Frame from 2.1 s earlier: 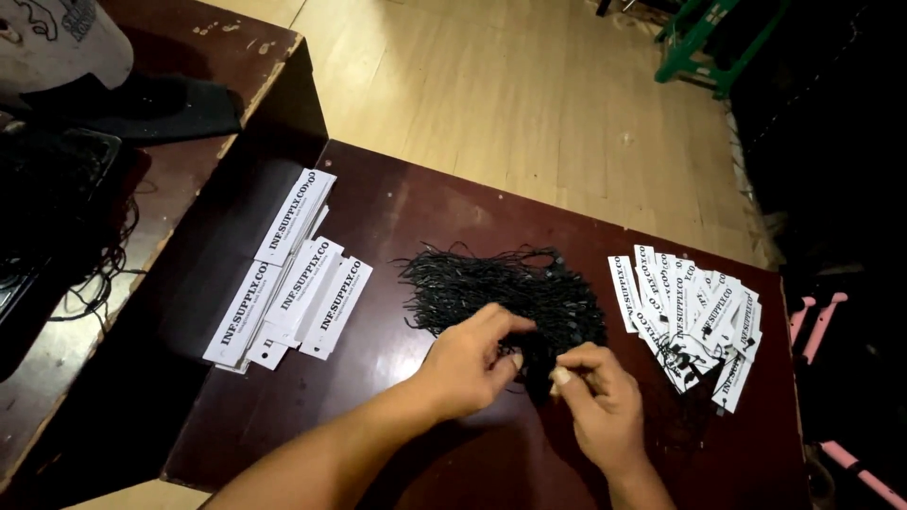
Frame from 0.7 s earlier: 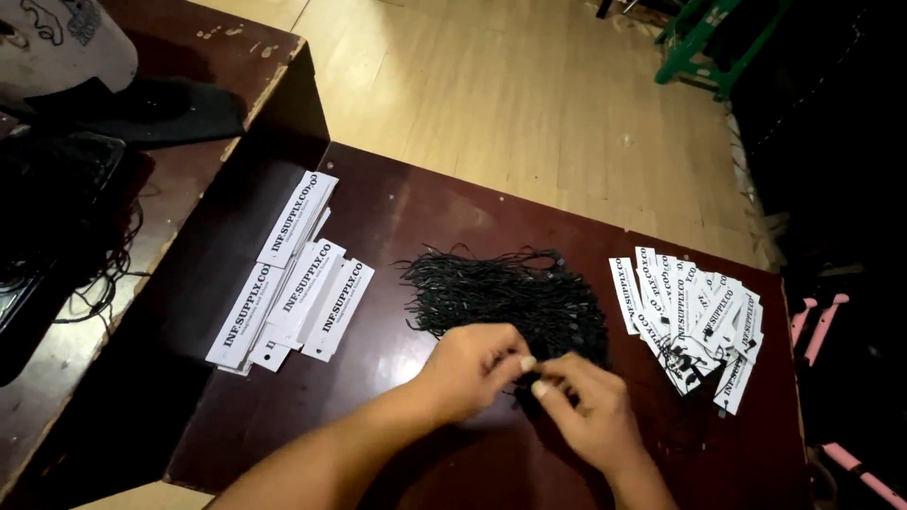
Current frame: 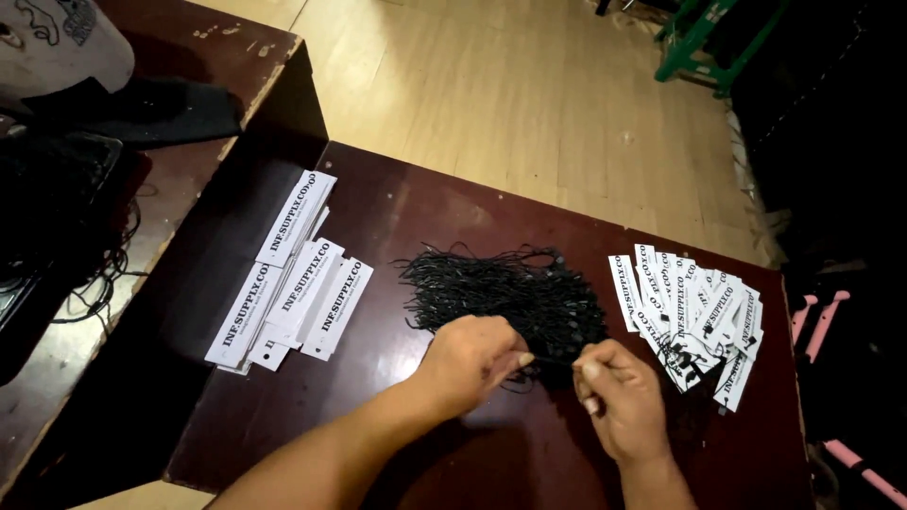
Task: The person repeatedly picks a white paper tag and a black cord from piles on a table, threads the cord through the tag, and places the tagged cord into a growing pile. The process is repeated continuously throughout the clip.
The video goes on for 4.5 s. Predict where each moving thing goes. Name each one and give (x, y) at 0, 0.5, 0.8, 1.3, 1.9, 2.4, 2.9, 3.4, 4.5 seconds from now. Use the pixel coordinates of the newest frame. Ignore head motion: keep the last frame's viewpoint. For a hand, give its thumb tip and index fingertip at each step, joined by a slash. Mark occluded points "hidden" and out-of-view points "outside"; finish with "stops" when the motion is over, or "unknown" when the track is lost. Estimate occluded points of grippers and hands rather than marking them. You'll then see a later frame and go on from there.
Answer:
white paper tag: (337, 310) (337, 310) (337, 310) (337, 310) (337, 310) (337, 310) (337, 310) (337, 310) (343, 285)
black cord: (553, 363) (546, 382) (546, 375) (536, 378) (527, 379) (526, 381) (523, 371) (525, 377) (529, 376)
left hand: (526, 357)/(521, 356) (521, 351)/(524, 350) (530, 368)/(533, 372) (530, 376)/(540, 370) (518, 379)/(539, 355) (518, 374)/(541, 355) (513, 349)/(521, 339) (452, 322)/(441, 316) (329, 307)/(317, 311)
right hand: (582, 368)/(580, 374) (565, 424)/(554, 428) (562, 376)/(551, 362) (534, 381)/(532, 366) (528, 384)/(526, 385) (532, 380)/(530, 383) (534, 372)/(536, 384) (533, 369)/(528, 379) (534, 368)/(530, 376)

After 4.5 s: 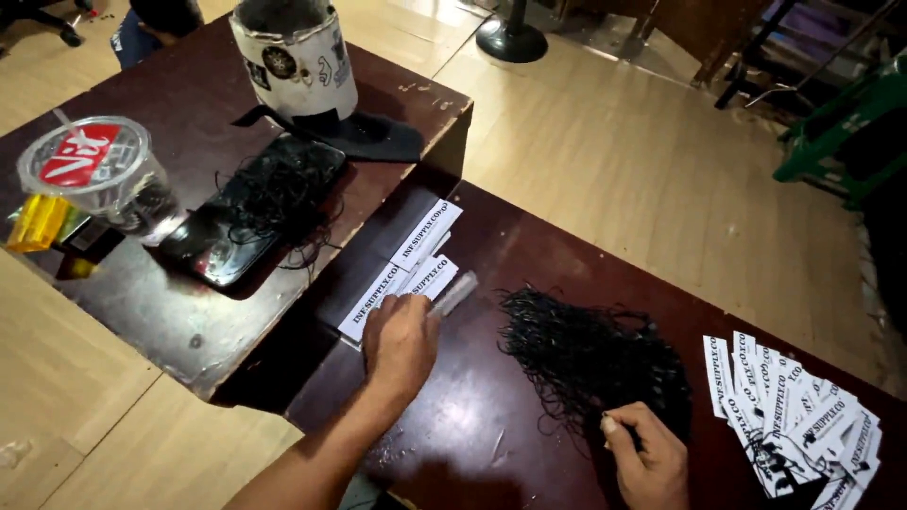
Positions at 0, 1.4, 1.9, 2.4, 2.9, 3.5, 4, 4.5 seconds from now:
white paper tag: (451, 297) (489, 321) (517, 310) (549, 327) (581, 351) (572, 375) (573, 391) (584, 411)
left hand: (433, 314)/(423, 315) (468, 326)/(472, 312) (501, 324)/(521, 312) (542, 321)/(524, 336) (586, 354)/(587, 347) (584, 379)/(577, 375) (589, 382)/(589, 382) (598, 396)/(623, 385)

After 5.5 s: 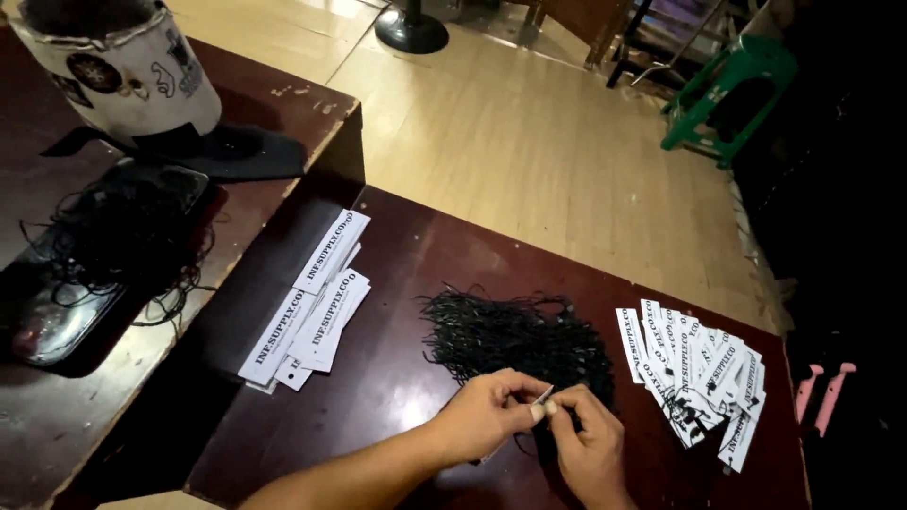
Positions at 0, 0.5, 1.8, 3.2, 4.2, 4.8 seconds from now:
white paper tag: (520, 422) (517, 431) (509, 449) (514, 455) (519, 458) (525, 459)
left hand: (544, 410)/(552, 397) (539, 404)/(551, 401) (531, 404)/(529, 408) (534, 405)/(528, 415) stops
right hand: (555, 403)/(551, 414) (552, 405)/(551, 419) (537, 413)/(540, 426) stops

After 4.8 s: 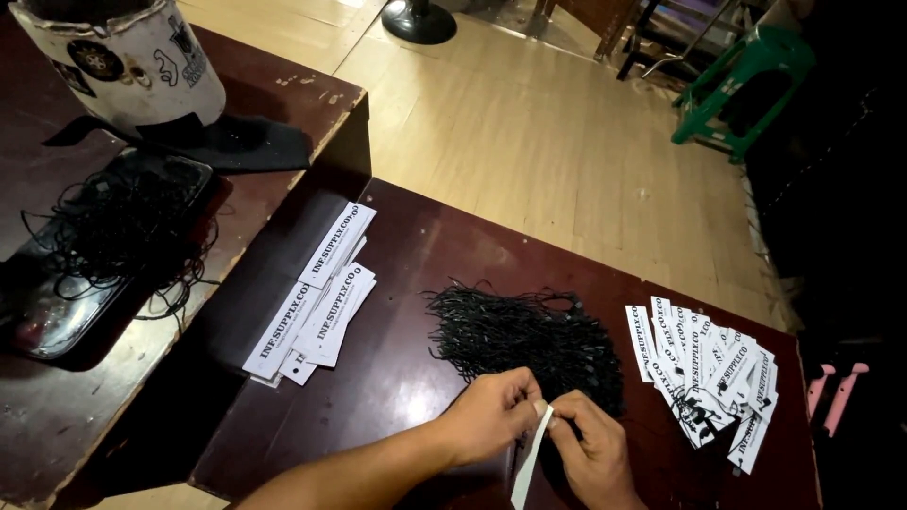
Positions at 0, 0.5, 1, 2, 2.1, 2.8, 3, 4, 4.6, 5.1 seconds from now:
white paper tag: (530, 458) (529, 458) (526, 457) (513, 448) (512, 446) (504, 436) (517, 430) (517, 433) (549, 394) (548, 388)
left hand: (540, 408)/(534, 414) (533, 410)/(532, 414) (534, 410)/(534, 415) (533, 389)/(529, 398) (530, 389)/(527, 394) (534, 378)/(523, 384) (539, 395)/(544, 400) (544, 409)/(529, 420) (540, 416)/(536, 418) (540, 411)/(543, 412)
right hand: (550, 414)/(548, 422) (547, 420)/(546, 420) (543, 428)/(549, 401) (547, 422)/(556, 423) (548, 422)/(557, 424) (546, 422)/(551, 434) (554, 418)/(555, 430) (556, 421)/(555, 429) (573, 412)/(570, 423) (575, 410)/(568, 418)

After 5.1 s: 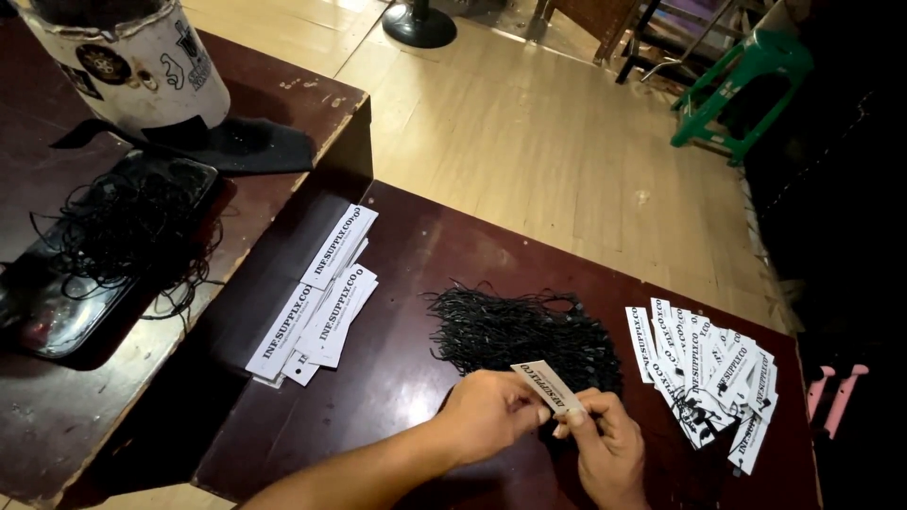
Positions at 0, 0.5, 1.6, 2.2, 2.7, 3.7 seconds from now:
white paper tag: (548, 388) (542, 386) (578, 360) (608, 351) (646, 349) (653, 345)
black cord: (550, 422) (539, 416) (543, 382) (605, 415) (640, 409) (664, 402)
left hand: (541, 411)/(543, 412) (519, 377)/(520, 382) (498, 341)/(492, 354) (534, 392)/(528, 399) (528, 391)/(528, 395) (553, 446)/(570, 420)
right hand: (575, 409)/(569, 418) (569, 405)/(563, 414) (599, 394)/(592, 400) (631, 391)/(627, 384) (665, 389)/(656, 379) (693, 410)/(683, 393)

